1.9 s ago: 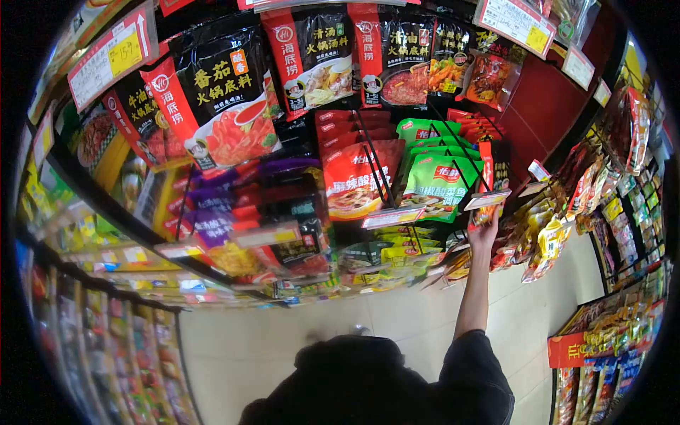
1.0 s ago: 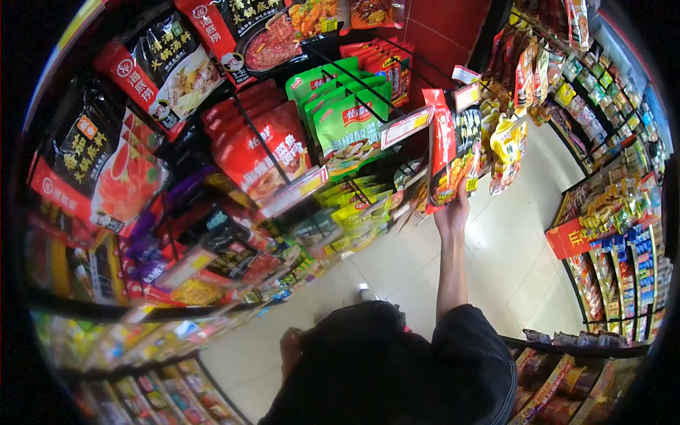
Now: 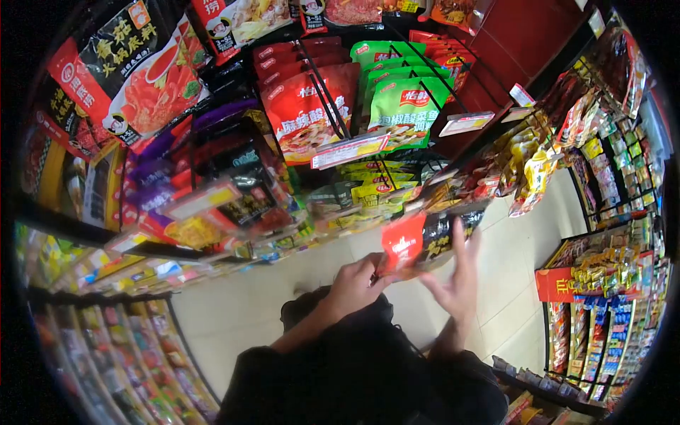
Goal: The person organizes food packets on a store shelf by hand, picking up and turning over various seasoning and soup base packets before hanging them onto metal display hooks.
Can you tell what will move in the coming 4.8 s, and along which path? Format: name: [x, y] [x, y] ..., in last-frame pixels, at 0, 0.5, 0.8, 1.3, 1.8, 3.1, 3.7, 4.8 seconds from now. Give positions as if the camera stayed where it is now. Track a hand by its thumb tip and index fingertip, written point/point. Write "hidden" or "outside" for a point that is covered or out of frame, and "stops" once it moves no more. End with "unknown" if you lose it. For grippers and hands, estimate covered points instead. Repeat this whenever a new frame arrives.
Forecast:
black and red stir-fry seasoning packet with orange food picture: [430, 239] [470, 187] [516, 52] [518, 34] [522, 32] outside stops
black and red clear-oil hot pot base packet: [239, 193] [239, 193] [239, 193] [239, 193] [239, 193] [239, 193] [242, 208] [349, 252]
left hand: [395, 277]/[385, 259] [369, 277]/[364, 254] [344, 277]/[345, 265] [334, 280]/[336, 271] [333, 280]/[335, 269] [335, 283]/[338, 280] [243, 254]/[226, 245] [333, 306]/[326, 283]
right hand: [415, 277]/[455, 222] [474, 189]/[506, 151] [528, 40]/[554, 16] [536, 9]/outside [534, 5]/outside [429, 206]/[416, 204] [274, 235]/[278, 198] [374, 278]/[388, 229]

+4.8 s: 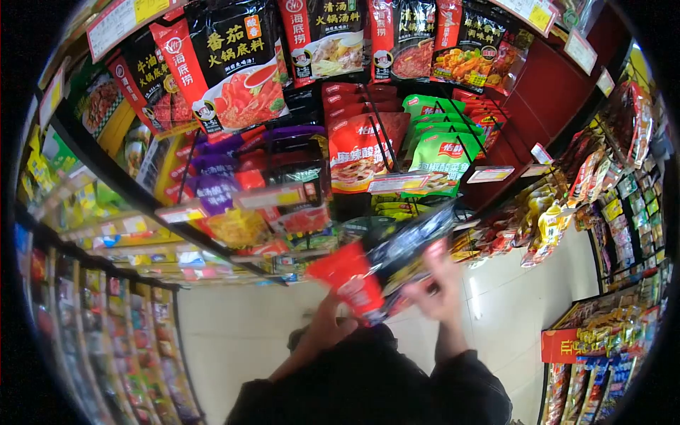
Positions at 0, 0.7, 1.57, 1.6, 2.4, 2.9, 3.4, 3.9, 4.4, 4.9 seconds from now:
black and red clear-oil hot pot base packet: [382, 266] [484, 105] [413, 59] [409, 56] [415, 52] stops
black and red tomato hot pot base packet: [287, 202] [287, 202] [287, 202] [287, 202] [295, 199] [294, 244] [284, 276] [192, 113] [208, 87] [225, 95]
left hand: [354, 317]/[353, 295] [366, 328]/[372, 318] [361, 316]/[363, 309] [358, 313]/[361, 307] [302, 246]/[287, 234] [303, 273]/[301, 260] [287, 312]/[276, 275] [161, 87]/[143, 43] [191, 72]/[168, 37] [244, 260]/[242, 255]
right hand: [400, 289]/[419, 247] [508, 102]/[530, 58] [433, 54]/[449, 24] [429, 50]/[445, 20] [345, 289]/[338, 282] [344, 259]/[349, 223] [327, 301]/[328, 249] [210, 128]/[229, 31] [226, 121]/[240, 42] [337, 229]/[331, 218]

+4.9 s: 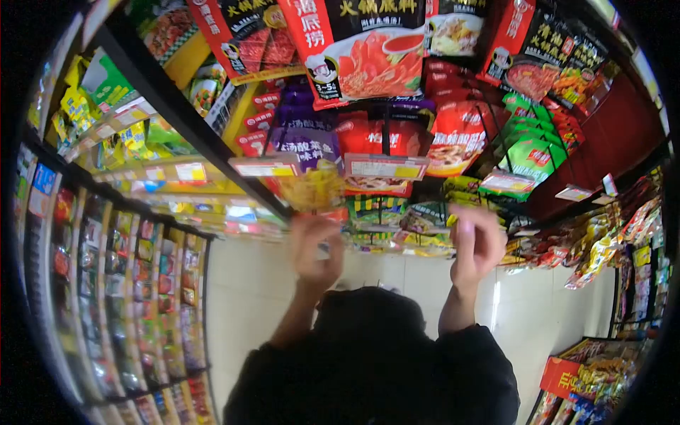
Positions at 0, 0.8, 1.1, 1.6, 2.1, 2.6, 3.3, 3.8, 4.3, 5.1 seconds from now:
red spicy pickled fish seasoning packet: [380, 154] [375, 158] [388, 201] [393, 209] [395, 212] [431, 239] [484, 204] [480, 204] [477, 206] [478, 160]
left hand: [332, 231]/[334, 226] [364, 195]/[362, 188] [381, 223]/[384, 214] [390, 254]/[384, 238] [301, 231]/[319, 205] [399, 223]/[394, 207] [495, 172]/[491, 155] [491, 167]/[483, 155] [493, 167]/[486, 157] [471, 168]/[475, 144]
right hand: [457, 218]/[454, 205] [424, 262]/[419, 257] [434, 259]/[433, 250] [418, 226]/[425, 199] [426, 216]/[428, 207] [450, 240]/[453, 227] [504, 206]/[503, 194] [497, 205]/[496, 192] [500, 205]/[499, 193] [489, 165]/[494, 159]

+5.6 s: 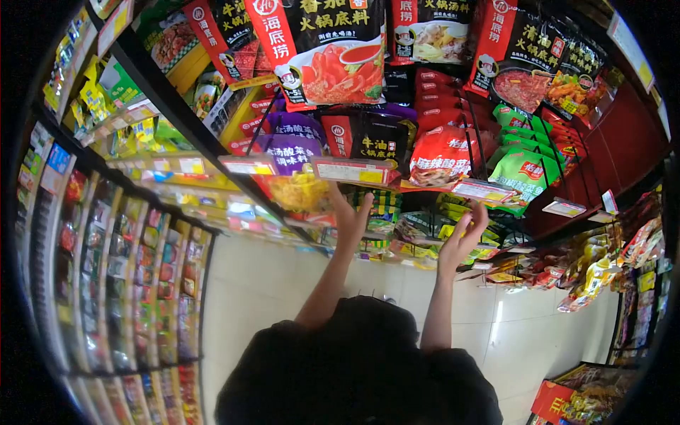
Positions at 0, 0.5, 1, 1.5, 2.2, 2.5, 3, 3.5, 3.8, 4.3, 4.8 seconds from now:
black and red beef tallow hot pot base packet: [367, 147] [373, 148] [390, 182] [380, 241] [271, 150] [194, 104] [189, 89] [216, 76] [226, 54] [240, 59] [240, 59]
left hand: [369, 197]/[334, 176] [362, 188]/[344, 178] [381, 230]/[378, 214] [360, 286]/[365, 272] [304, 278]/[322, 275] [293, 303]/[308, 301] [281, 313]/[294, 306] [273, 312]/[285, 305] [274, 311]/[284, 305] [290, 293]/[296, 292] [358, 189]/[361, 187]
right hand: [464, 213]/[477, 204] [433, 261]/[441, 250] [440, 257]/[447, 244] [397, 236]/[414, 198] [288, 153]/[289, 84] [168, 60]/[164, 18] [143, 60]/[155, 19] [174, 46]/[180, 10] [198, 37]/[183, 9] [289, 251]/[279, 239] [366, 289]/[364, 281]

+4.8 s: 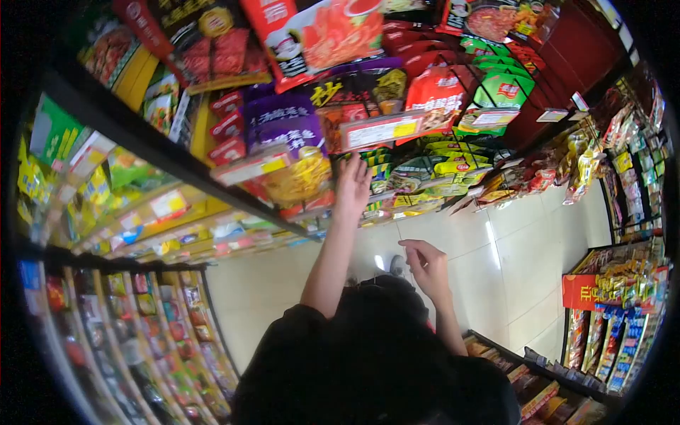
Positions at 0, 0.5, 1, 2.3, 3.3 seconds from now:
brown and orange hot pot seasoning packet: [356, 108] [374, 118] [385, 131] [514, 214] [588, 170]
left hand: [352, 157]/[351, 155] [373, 162]/[380, 158] [387, 177]/[392, 170] [469, 239]/[466, 217] [553, 197]/[546, 167]
right hand: [409, 249]/[402, 243] [451, 230]/[445, 225] [451, 214]/[444, 209] [501, 216]/[503, 200] [563, 176]/[574, 145]

